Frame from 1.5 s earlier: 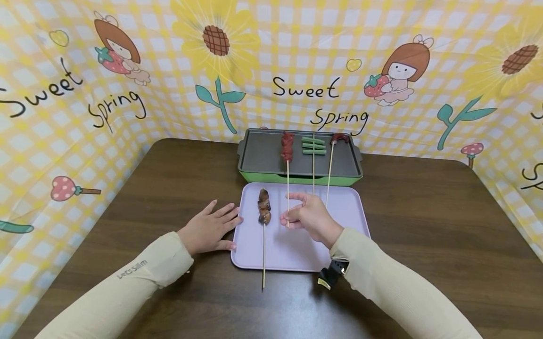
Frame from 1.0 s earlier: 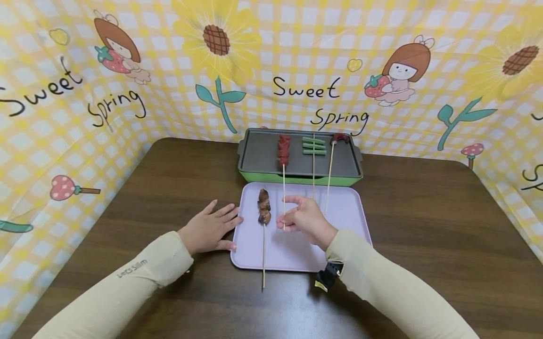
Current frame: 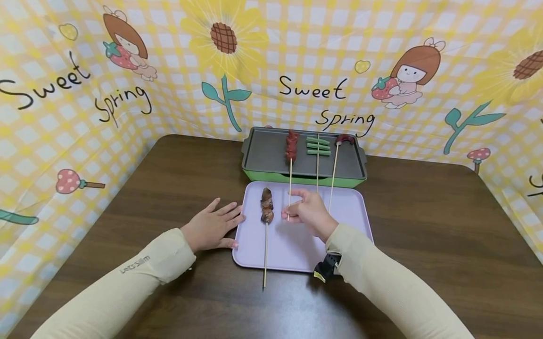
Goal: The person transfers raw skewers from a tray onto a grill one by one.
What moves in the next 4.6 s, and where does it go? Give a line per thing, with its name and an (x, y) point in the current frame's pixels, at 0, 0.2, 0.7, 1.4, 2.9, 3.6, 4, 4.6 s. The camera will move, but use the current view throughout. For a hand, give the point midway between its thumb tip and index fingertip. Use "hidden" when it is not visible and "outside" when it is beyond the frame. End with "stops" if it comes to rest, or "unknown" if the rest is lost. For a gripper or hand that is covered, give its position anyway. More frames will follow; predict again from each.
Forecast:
right hand: (278, 200) (279, 198) (276, 195) (275, 191) (274, 196) (274, 205) (265, 237) (253, 266)

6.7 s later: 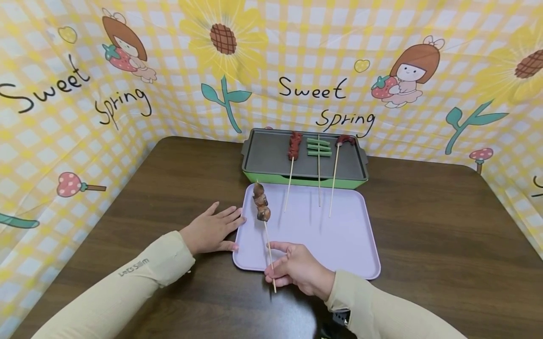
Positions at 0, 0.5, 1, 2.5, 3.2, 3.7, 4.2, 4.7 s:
brown meat skewer: (261, 205) (269, 195) (270, 184) (276, 160) (282, 150) (285, 142) (283, 136) (283, 137)
right hand: (260, 257) (267, 247) (265, 236) (265, 205) (269, 192) (270, 183) (268, 176) (267, 174)

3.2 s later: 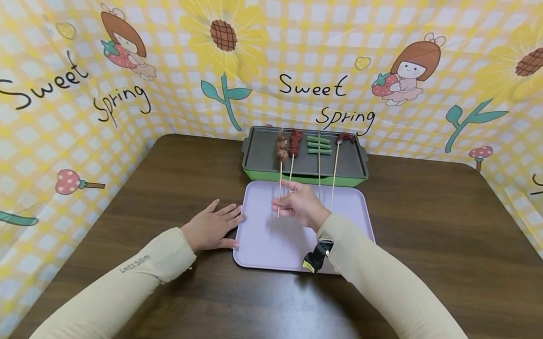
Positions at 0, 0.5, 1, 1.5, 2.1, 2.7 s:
brown meat skewer: (283, 148) (285, 140) (283, 134) (283, 134) (276, 145) (273, 148)
right hand: (269, 190) (270, 181) (268, 174) (267, 172) (264, 178) (263, 179)

